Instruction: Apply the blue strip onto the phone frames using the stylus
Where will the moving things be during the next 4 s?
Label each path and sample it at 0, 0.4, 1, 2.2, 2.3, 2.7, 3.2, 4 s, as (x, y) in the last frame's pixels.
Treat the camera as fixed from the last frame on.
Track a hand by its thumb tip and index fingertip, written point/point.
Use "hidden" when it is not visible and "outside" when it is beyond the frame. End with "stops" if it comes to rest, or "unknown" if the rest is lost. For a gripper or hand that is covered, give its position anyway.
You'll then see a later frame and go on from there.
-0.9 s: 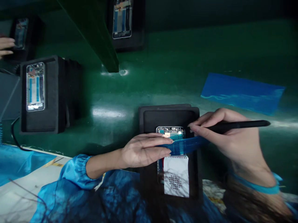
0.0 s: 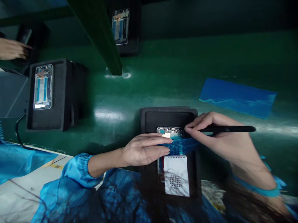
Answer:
black stylus: (223, 129) (223, 127) (213, 133) (270, 158) (235, 195) (216, 188) (252, 180) (258, 7)
translucent blue strip sheet: (183, 146) (183, 147) (183, 148) (192, 150) (193, 151) (192, 146) (187, 134) (135, 91)
white sheet of black dot stickers: (176, 175) (176, 175) (176, 175) (176, 175) (176, 175) (176, 172) (160, 163) (124, 136)
black tray with phone frame: (170, 152) (170, 152) (170, 152) (170, 152) (170, 152) (170, 152) (170, 152) (202, 29)
left hand: (167, 154)/(168, 153) (166, 154)/(168, 153) (166, 154)/(168, 153) (165, 154)/(169, 152) (166, 155)/(170, 152) (168, 159)/(169, 153) (152, 149)/(151, 147) (111, 123)/(108, 122)
right hand: (185, 128)/(197, 133) (183, 127)/(197, 131) (183, 130)/(190, 136) (219, 139)/(216, 142) (201, 166)/(197, 157) (187, 162)/(186, 161) (217, 164)/(222, 155) outside/(230, 34)

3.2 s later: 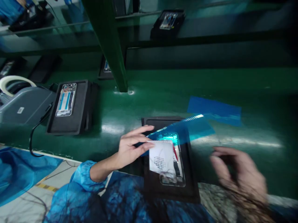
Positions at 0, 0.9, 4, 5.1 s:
black stylus: (231, 168) (215, 56) hidden (204, 136)
translucent blue strip sheet: (179, 132) (142, 102) (173, 150) (175, 149)
white sheet of black dot stickers: (162, 159) (133, 135) (172, 169) (171, 168)
black tray with phone frame: (170, 158) (185, 64) (160, 80) (160, 80)
left hand: (155, 145)/(154, 144) (124, 124)/(123, 122) (168, 153)/(164, 159) (167, 156)/(163, 158)
right hand: (207, 159)/(209, 152) (219, 46)/(203, 68) unknown

